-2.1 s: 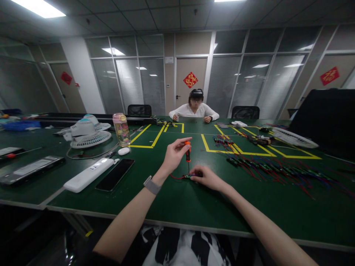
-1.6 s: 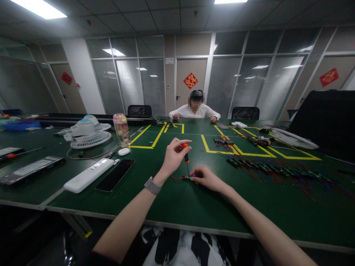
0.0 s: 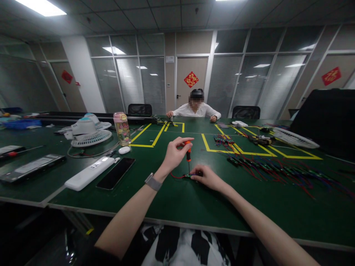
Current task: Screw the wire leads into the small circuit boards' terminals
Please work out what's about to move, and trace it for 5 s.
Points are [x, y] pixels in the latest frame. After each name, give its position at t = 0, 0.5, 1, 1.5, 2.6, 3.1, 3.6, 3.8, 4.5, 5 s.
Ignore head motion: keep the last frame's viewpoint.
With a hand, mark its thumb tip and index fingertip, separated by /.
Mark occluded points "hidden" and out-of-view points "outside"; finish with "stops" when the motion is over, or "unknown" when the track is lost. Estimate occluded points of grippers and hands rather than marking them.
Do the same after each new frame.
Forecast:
orange-handled screwdriver: [189, 156] [184, 156] [181, 154] [176, 146] [185, 166] [182, 162] [178, 154] [177, 152] [180, 154] [181, 156]
small circuit board with red wire: [187, 176] [188, 176] [188, 176] [190, 176] [190, 175] [190, 176] [193, 171] [207, 160] [226, 160] [221, 155]
left hand: [192, 144]/[193, 141] [187, 144]/[186, 138] [181, 143]/[178, 135] [169, 137]/[167, 129] [189, 171]/[187, 172] [187, 168]/[185, 167] [186, 157]/[186, 158] [186, 155]/[186, 155] [187, 157]/[188, 157] [188, 158]/[189, 159]
right hand: [192, 178]/[190, 176] [192, 179]/[190, 176] [192, 179]/[191, 177] [193, 167]/[194, 169] [195, 174]/[196, 177] [194, 169]/[190, 164] [193, 173]/[193, 170] [208, 162]/[211, 163] [227, 161]/[232, 161] [219, 153]/[220, 152]

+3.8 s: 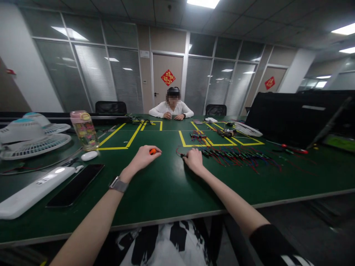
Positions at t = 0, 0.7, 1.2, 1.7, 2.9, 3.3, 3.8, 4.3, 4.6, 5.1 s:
small circuit board with red wire: [184, 156] [200, 154] [196, 149] [196, 150] [201, 154] [201, 154] [201, 153] hidden hidden hidden
small circuit board with blue wire: hidden hidden hidden hidden hidden hidden [194, 137] [191, 137] [182, 139] [184, 137]
right hand: [184, 158]/[187, 158] [200, 154]/[204, 154] [194, 147]/[195, 147] [195, 149]/[194, 149] [202, 154]/[201, 155] [203, 153]/[202, 154] [198, 138]/[196, 138] [188, 138]/[188, 136] [182, 139]/[182, 137] [182, 138]/[183, 136]

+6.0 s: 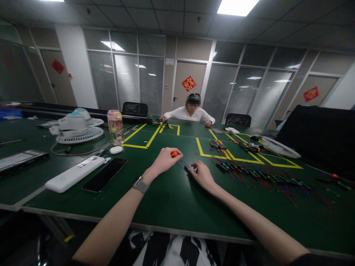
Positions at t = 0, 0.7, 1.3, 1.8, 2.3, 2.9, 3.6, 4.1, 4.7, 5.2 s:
orange-handled screwdriver: [174, 154] [180, 161] [186, 161] [187, 159] [186, 160] [188, 160] [186, 160] stops
small circuit board with blue wire: [188, 169] [181, 179] [181, 179] [182, 179] [181, 179] [181, 179] [181, 179] [181, 179] [185, 181] [185, 181]
left hand: [183, 155]/[183, 157] [181, 143]/[180, 149] [193, 150]/[194, 152] [192, 149]/[199, 145] [195, 152]/[195, 148] [194, 148]/[200, 146] [194, 149]/[194, 146] [191, 149]/[192, 143] stops
right hand: [190, 169]/[190, 169] [185, 181]/[184, 178] [185, 181]/[184, 178] [185, 181]/[183, 179] [185, 181]/[183, 179] [185, 181]/[183, 180] [185, 181]/[183, 179] [185, 181]/[183, 179] [195, 188]/[189, 176] unknown

